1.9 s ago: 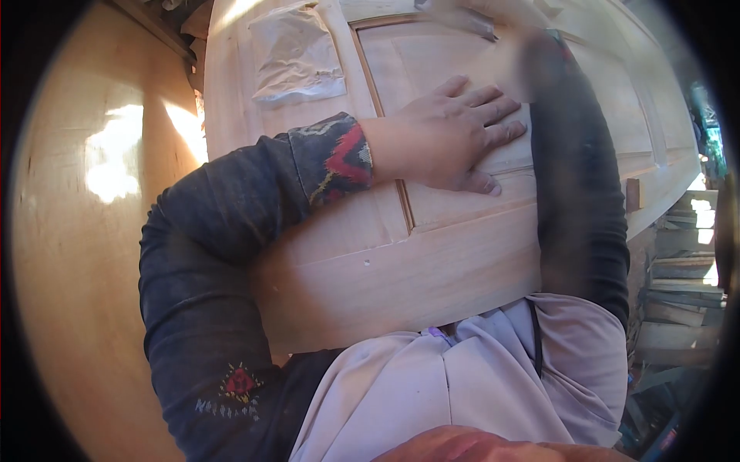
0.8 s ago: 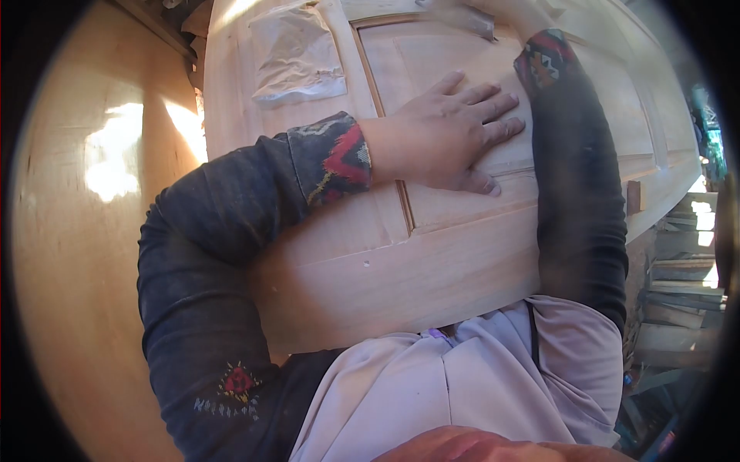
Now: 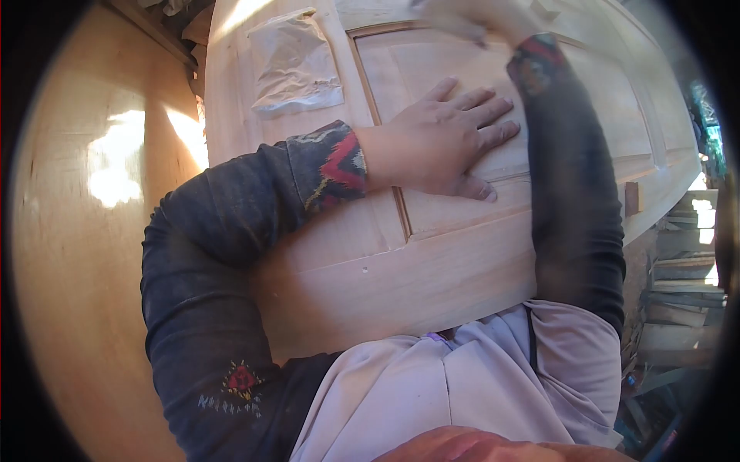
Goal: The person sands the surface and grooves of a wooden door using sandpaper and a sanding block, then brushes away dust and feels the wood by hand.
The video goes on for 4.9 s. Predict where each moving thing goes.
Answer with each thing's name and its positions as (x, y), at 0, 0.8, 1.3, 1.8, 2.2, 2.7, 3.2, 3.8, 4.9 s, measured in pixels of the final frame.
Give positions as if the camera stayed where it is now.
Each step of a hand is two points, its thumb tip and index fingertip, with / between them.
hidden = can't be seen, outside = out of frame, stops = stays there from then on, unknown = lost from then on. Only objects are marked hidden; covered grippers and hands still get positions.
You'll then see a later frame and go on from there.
folded dark sandpaper: (451, 23) (477, 11) (461, 6) outside outside (349, 6) outside hidden (467, 2)
left hand: (486, 193)/(510, 121) (483, 193)/(508, 119) (486, 171)/(500, 107) (395, 27)/(338, 2) (488, 143)/(469, 126) (480, 250)/(469, 221) (481, 241)/(474, 213) (480, 241)/(469, 214) (493, 200)/(500, 181)
right hand: (415, 10)/(434, 9) outside outside outside (371, 2)/outside (348, 26)/(330, 21) outside outside/(447, 2) outside

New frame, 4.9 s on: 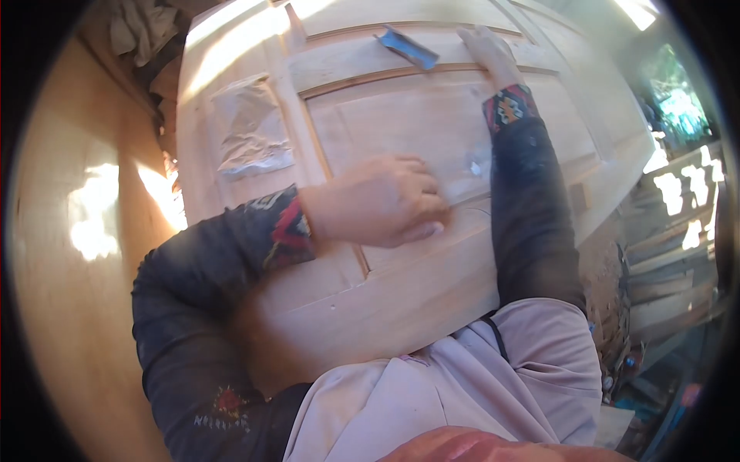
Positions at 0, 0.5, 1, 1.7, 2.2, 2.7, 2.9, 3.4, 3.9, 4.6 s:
plastic bag of beige powder: (252, 129) (252, 129) (252, 129) (252, 129) (252, 129) (252, 129) (244, 120) (246, 239) (263, 203) (246, 274)
small wooden sanding block: hidden (460, 37) (491, 31) (522, 229) (535, 215) (547, 222) (551, 231) (528, 213) (292, 232) (286, 209)
left hand: (435, 230)/(440, 213) (418, 182)/(428, 131) (427, 192)/(427, 124) (379, 249)/(341, 189) (299, 302)/(237, 271) (240, 196)/(227, 149) (231, 151)/(247, 121) (264, 275)/(257, 247) (266, 215)/(283, 198) (267, 280)/(256, 273)
right hand: (463, 28)/(479, 28) (452, 34)/(467, 24) (498, 18)/(489, 20) (526, 192)/(508, 179) (533, 182)/(521, 166) (555, 195)/(532, 181) (562, 208)/(535, 194) (546, 197)/(516, 183) (305, 199)/(302, 173) (298, 184)/(296, 171)

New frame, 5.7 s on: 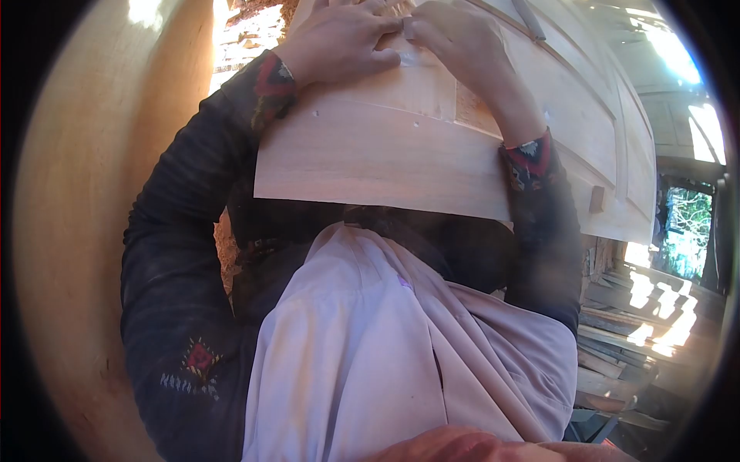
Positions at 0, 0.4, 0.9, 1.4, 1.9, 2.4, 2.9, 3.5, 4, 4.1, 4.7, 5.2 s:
plastic bag of beige powder: (405, 35) (395, 34) (398, 27) (403, 25) (400, 29) (403, 28) (414, 24) (471, 62) (479, 62) stops
small wooden sanding block: (433, 26) (425, 27) (456, 36) (453, 35) (458, 15) (458, 24) hidden hidden hidden hidden hidden hidden
left hand: (394, 51)/(407, 17) (392, 53)/(407, 21) (386, 51)/(402, 10) (388, 52)/(405, 29) (385, 55)/(403, 40) (391, 24)/(412, 10) outside (437, 13)/(435, 24) (433, 11)/(437, 12) (434, 10)/(439, 16) (441, 1)/(447, 10) (439, 6)/(440, 10)
right hand: (423, 20)/(426, 23) (418, 38)/(424, 32) (474, 20)/(460, 22) (474, 24)/(452, 24) (465, 13)/(464, 15) (481, 15)/(487, 2) (445, 18)/(441, 13) (477, 27)/(457, 16) (496, 11)/(474, 12) (495, 11)/(474, 12) (492, 14)/(469, 9) (492, 24)/(492, 12)

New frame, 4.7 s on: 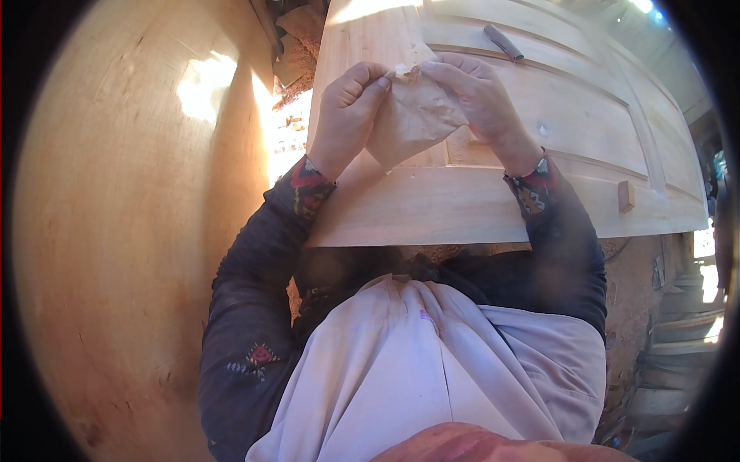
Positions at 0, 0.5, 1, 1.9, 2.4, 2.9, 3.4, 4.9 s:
plastic bag of beige powder: (413, 115) (410, 118) (408, 119) (408, 144) (409, 144) (404, 146) (400, 138) (405, 139)
left hand: (385, 76)/(397, 79) (388, 79)/(395, 80) (390, 78)/(392, 76) (400, 96)/(400, 104) (400, 91)/(390, 99) (395, 95)/(389, 99) (386, 86)/(398, 90) (389, 92)/(390, 93)
right hand: (425, 68)/(412, 70) (422, 78)/(419, 68) (423, 76)/(413, 67) (408, 95)/(405, 85) (408, 92)/(405, 88) (407, 93)/(405, 92) (411, 92)/(399, 85) (410, 81)/(408, 83)

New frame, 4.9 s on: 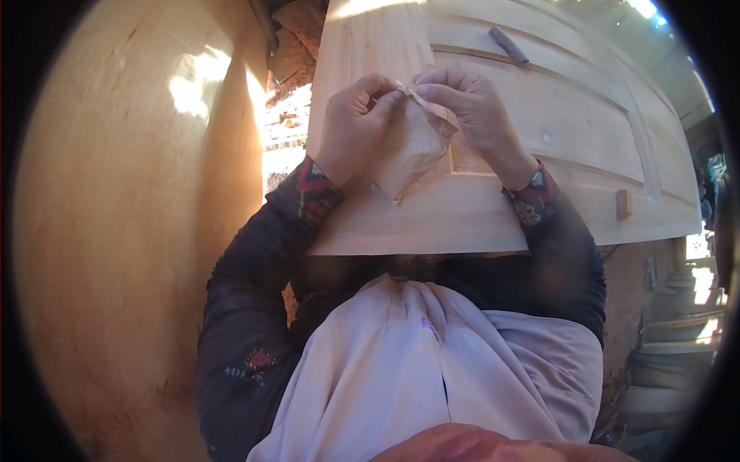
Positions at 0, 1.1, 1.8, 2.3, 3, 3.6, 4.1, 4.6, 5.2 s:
small wooden sanding block: hidden (450, 84) (450, 84) (450, 84) (435, 21) (435, 28) stops
left hand: (396, 96)/(397, 97) (367, 34)/(348, 28) stops
right hand: (420, 85)/(417, 87) (440, 37)/(419, 27) (481, 30)/(482, 23) (442, 79)/(435, 53) (427, 24)/(427, 11) (424, 30)/(426, 28) (421, 26)/(424, 27) (421, 26)/(423, 26) (427, 30)/(429, 31)

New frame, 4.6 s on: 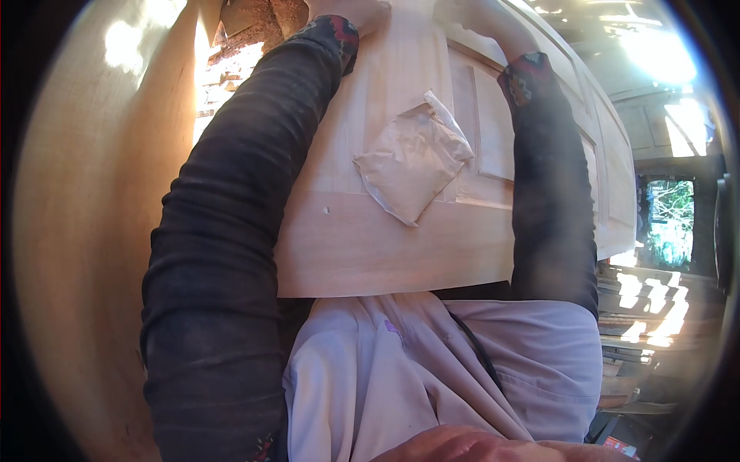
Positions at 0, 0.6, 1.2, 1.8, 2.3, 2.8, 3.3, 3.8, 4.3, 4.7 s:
small wooden sanding block: (449, 12) (453, 18) (466, 31) (433, 5) (447, 5) outside (452, 5) (450, 15) (440, 13) outside
right hand: (442, 14)/(442, 13) (451, 21)/(449, 22) (471, 25)/(466, 32) (444, 3)/outside (459, 7)/(454, 4) outside (455, 1)/(451, 6) (452, 14)/(451, 15) (447, 23)/(446, 21) outside

